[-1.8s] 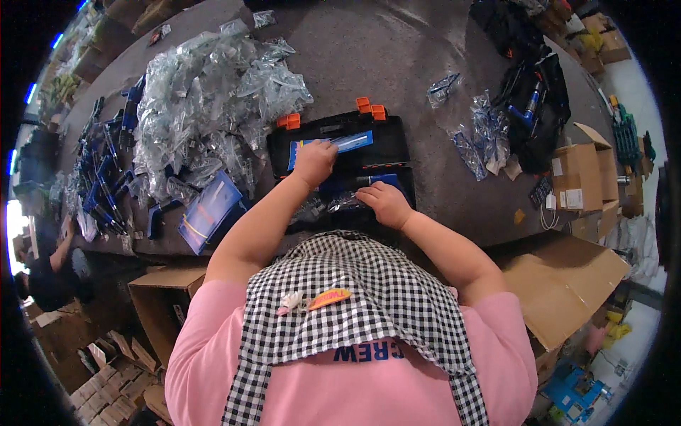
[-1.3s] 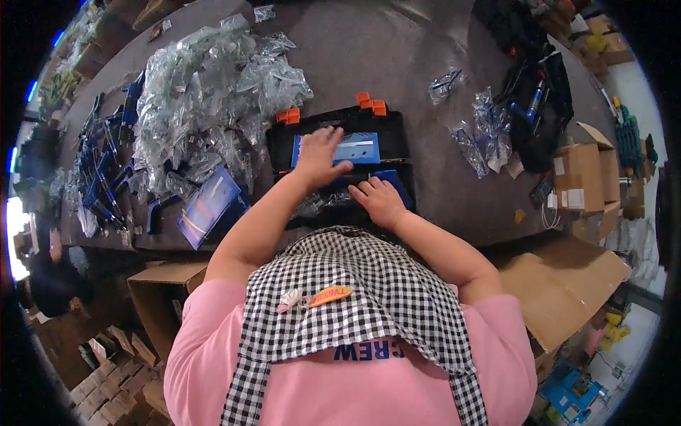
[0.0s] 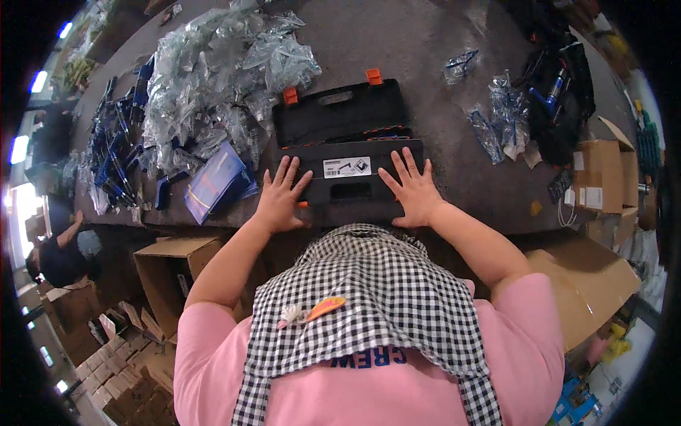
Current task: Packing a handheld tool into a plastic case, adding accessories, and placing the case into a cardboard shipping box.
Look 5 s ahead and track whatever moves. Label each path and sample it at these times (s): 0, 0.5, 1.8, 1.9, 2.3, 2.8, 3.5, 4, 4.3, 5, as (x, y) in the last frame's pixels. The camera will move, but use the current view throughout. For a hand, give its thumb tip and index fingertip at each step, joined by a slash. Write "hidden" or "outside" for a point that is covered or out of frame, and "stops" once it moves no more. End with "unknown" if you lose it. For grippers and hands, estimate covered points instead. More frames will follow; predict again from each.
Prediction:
black plastic tool case with orange latches: (349, 181) (350, 178) (350, 147) (349, 147) (352, 162) (373, 174) (482, 188) hidden hidden hidden
black plastic tool case with orange latches: (340, 119) (340, 119) (340, 119) (340, 119) (340, 119) (340, 119) (340, 119) (349, 132) (334, 141) (338, 146)
left hand: (304, 221)/(310, 172) (303, 207)/(312, 172) (297, 171)/(294, 148) (296, 169)/(294, 146) (309, 183)/(306, 154) (328, 206)/(307, 163) (309, 201)/(310, 186) (306, 193)/(306, 181) (308, 200)/(309, 186) (287, 157)/(286, 170)
right hand: (395, 215)/(384, 169) (400, 192)/(382, 168) (411, 151)/(407, 130) (411, 149)/(406, 129) (408, 161)/(397, 137) (392, 188)/(396, 169) (482, 216)/(489, 205) (342, 197)/(337, 190) (346, 206)/(338, 192) (404, 140)/(411, 125)

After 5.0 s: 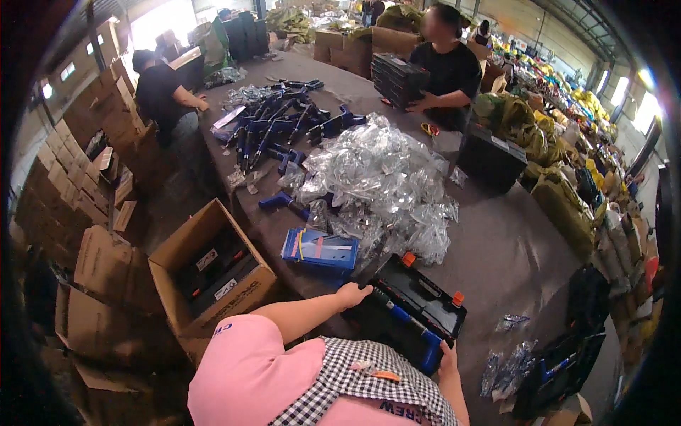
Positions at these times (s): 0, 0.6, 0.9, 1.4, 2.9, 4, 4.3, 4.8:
black plastic tool case with orange latches: (410, 314) (407, 325) stops
blue instruction card: hidden hidden hidden hidden (357, 276) (322, 249) (336, 245) (421, 306)
clear bag of small metal parts: hidden hidden hidden (384, 239) (369, 322) stops
clear bag of dark accessories: (491, 374) (491, 374) (491, 374) (491, 374) (400, 340) (404, 345) stops
left hand: (372, 289)/(358, 294) (362, 304)/(364, 295) (360, 290)/(359, 290) (380, 246)/(379, 238) (362, 264)/(359, 251) (329, 274)/(329, 258) (350, 254)/(355, 247) (420, 302)/(420, 279)
right hand: (441, 341)/(450, 336) (444, 346)/(444, 345) (444, 350)/(445, 348) (471, 365)/(478, 368) (408, 366)/(412, 360) (410, 368)/(418, 349) (423, 327)/(425, 321) (438, 319)/(437, 326)

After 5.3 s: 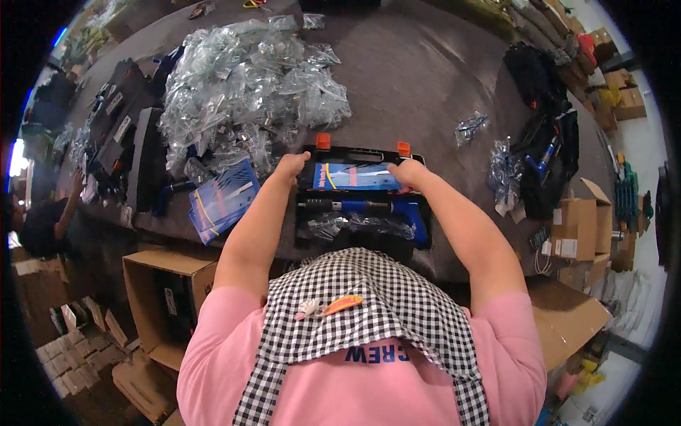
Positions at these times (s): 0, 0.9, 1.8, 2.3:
black plastic tool case with orange latches: (362, 202) (369, 229) (367, 222) (377, 222)
left hand: (309, 151)/(303, 163) (321, 259)/(340, 212) (299, 216)/(278, 198) (303, 188)/(323, 188)
right hand: (388, 167)/(398, 179) (408, 252)/(403, 223) (425, 236)/(447, 203) (443, 199)/(414, 198)

